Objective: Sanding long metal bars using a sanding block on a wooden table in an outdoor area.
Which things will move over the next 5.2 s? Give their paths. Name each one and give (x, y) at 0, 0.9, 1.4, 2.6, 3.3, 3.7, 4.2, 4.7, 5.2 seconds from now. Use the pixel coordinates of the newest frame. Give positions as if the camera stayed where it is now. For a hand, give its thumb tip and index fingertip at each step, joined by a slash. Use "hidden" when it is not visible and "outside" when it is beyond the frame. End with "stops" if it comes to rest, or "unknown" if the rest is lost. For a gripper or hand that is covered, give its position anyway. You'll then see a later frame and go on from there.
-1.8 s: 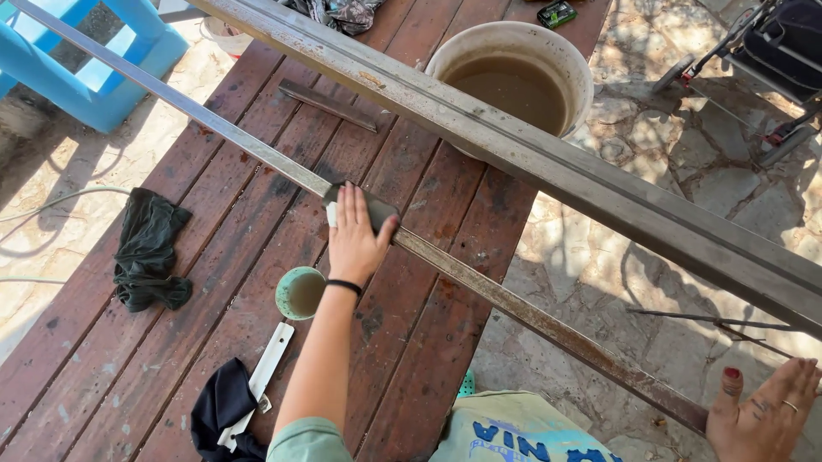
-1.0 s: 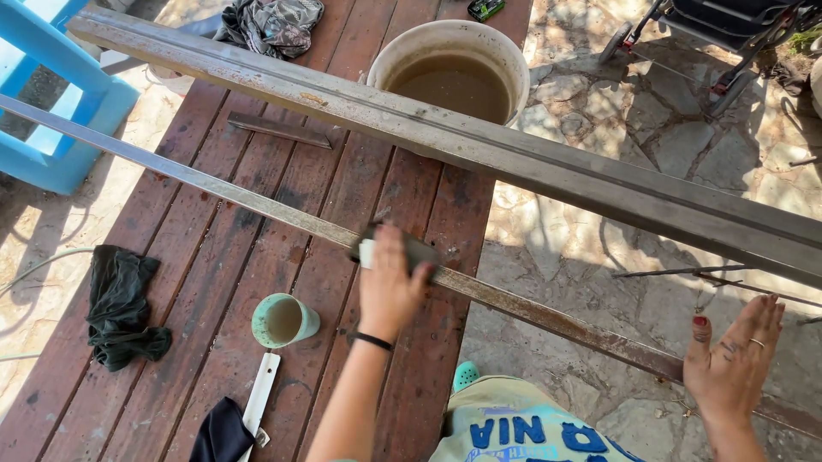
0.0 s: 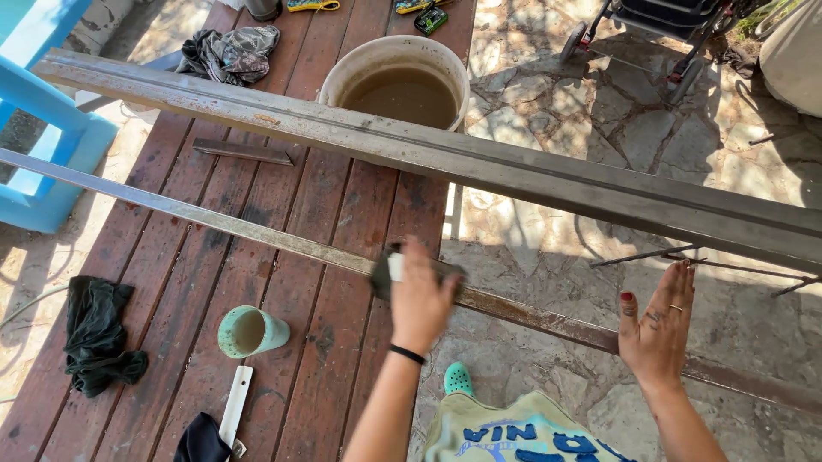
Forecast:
dark sandpaper sheet: (416, 276) (517, 325) (482, 306) (332, 247) (359, 266) (427, 287) (408, 272) (474, 293) (576, 341)
left hand: (455, 274)/(420, 242) (564, 361)/(519, 293) (533, 342)/(487, 280) (395, 259)/(348, 222) (419, 306)/(383, 244) (481, 342)/(445, 268) (488, 326)/(437, 257) (542, 349)/(492, 271) (636, 412)/(588, 311)
right hand: (629, 298)/(678, 261) (705, 352)/(753, 301) (762, 403)/(812, 347) (690, 366)/(743, 331) (645, 361)/(697, 329) (674, 375)/(731, 342) (730, 394)/(795, 363) (758, 409)/outside (774, 421)/outside

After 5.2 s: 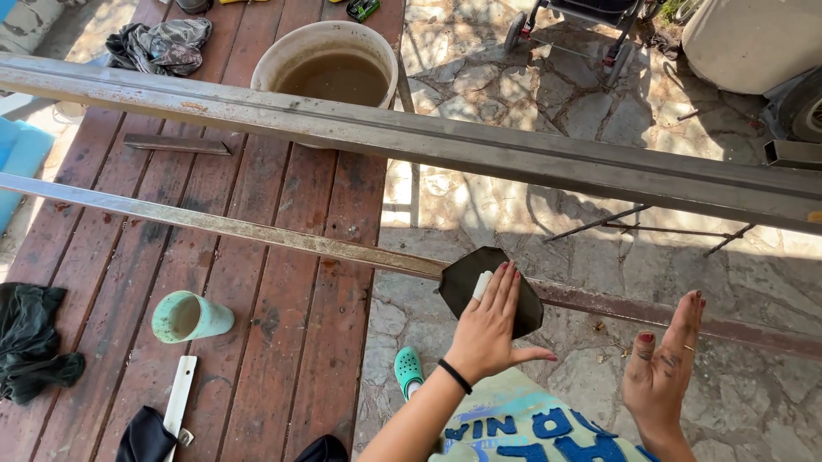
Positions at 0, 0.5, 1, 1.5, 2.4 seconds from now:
dark sandpaper sheet: (491, 293) (445, 281) (364, 261) (380, 249) (240, 225)
left hand: (541, 349)/(502, 265) (506, 328)/(460, 259) (440, 289)/(381, 239) (455, 284)/(399, 229) (302, 235)/(256, 202)
right hand: (647, 338)/(692, 300) (680, 346)/(721, 304) (691, 349)/(732, 306) (651, 320)/(695, 281) (579, 279)/(623, 247)

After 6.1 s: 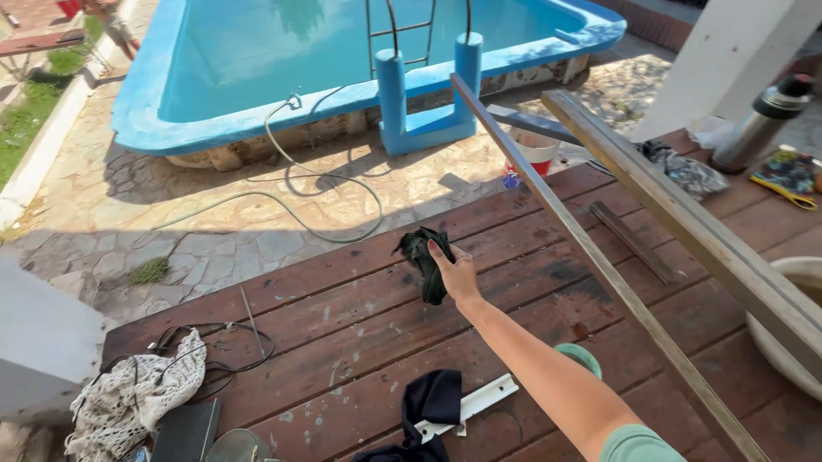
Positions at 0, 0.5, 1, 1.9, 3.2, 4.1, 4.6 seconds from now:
right hand: (427, 240)/(441, 247) outside outside outside outside outside outside

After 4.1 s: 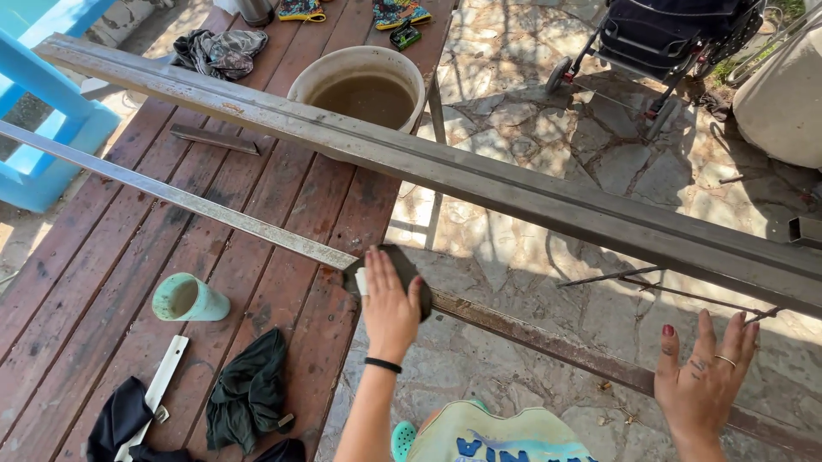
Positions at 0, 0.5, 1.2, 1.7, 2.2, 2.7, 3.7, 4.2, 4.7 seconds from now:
dark sandpaper sheet: (387, 282) (515, 337) (427, 296) (422, 295) (404, 280) (443, 298) (525, 329) (540, 331) (460, 298)
left hand: (432, 287)/(397, 258) (466, 308)/(451, 265) (340, 210)/(325, 194) (345, 211)/(328, 200) (342, 211)/(325, 199) (342, 211)/(325, 202) (343, 212)/(329, 216) stops
right hand: (669, 337)/(707, 315) (512, 364)/(533, 314) (353, 320)/(399, 268) (344, 313)/(403, 268) (324, 296)/(380, 247) (365, 306)/(424, 265) (427, 337)/(500, 302) (438, 321)/(518, 294) (376, 298)/(445, 257)

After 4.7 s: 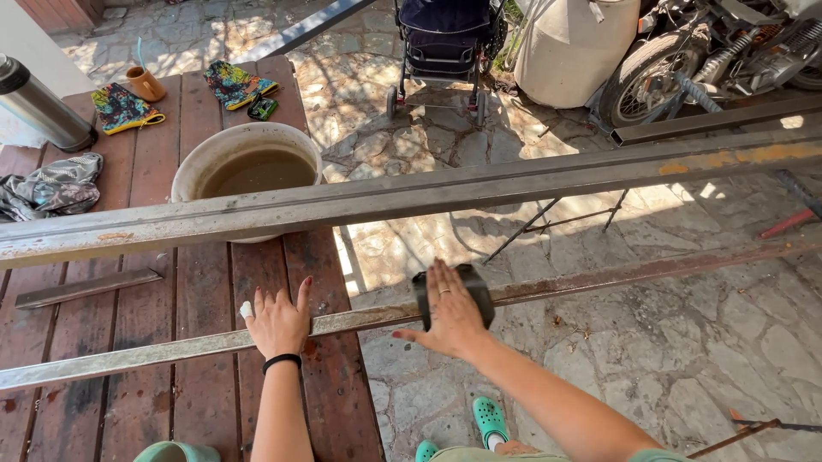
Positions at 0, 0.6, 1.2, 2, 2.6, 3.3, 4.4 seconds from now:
dark sandpaper sheet: (453, 298) (469, 304) (537, 284) (562, 284) (494, 295) (481, 291) (506, 302)
right hand: (397, 334)/(431, 267) (416, 351)/(449, 280) (477, 313)/(519, 258) (501, 311)/(541, 260) (448, 329)/(482, 266) (430, 344)/(457, 273) (461, 351)/(493, 279)

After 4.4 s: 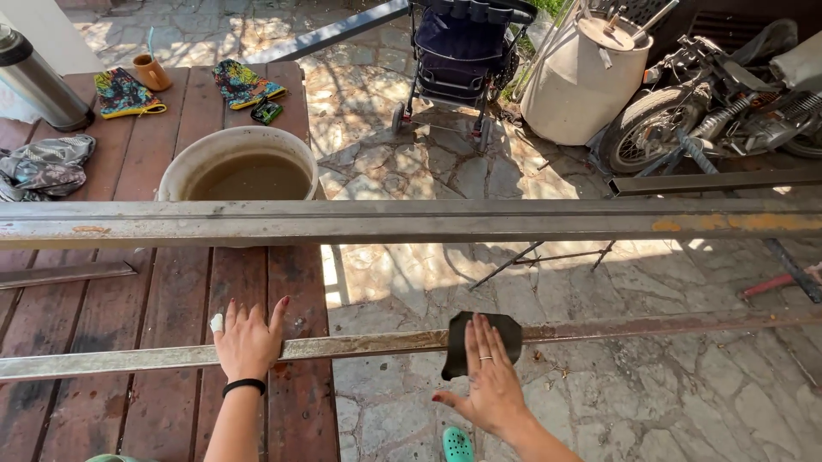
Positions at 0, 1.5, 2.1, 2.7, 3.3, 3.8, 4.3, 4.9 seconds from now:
dark sandpaper sheet: (483, 344) (504, 325) (411, 345) (507, 343) (529, 326) (488, 333) (485, 342) (561, 325)
left hand: (286, 302)/(263, 312) (286, 300)/(262, 308) (286, 299)/(263, 312) (288, 298)/(265, 304) (286, 296)/(262, 312) (286, 297)/(264, 314) (290, 299)/(262, 313) (393, 400)/(371, 353)
right hand: (432, 389)/(472, 319) (442, 351)/(486, 295) (362, 383)/(401, 310) (455, 372)/(500, 316) (470, 345)/(519, 297) (441, 354)/(482, 298) (445, 379)/(474, 314) (508, 372)/(539, 298)

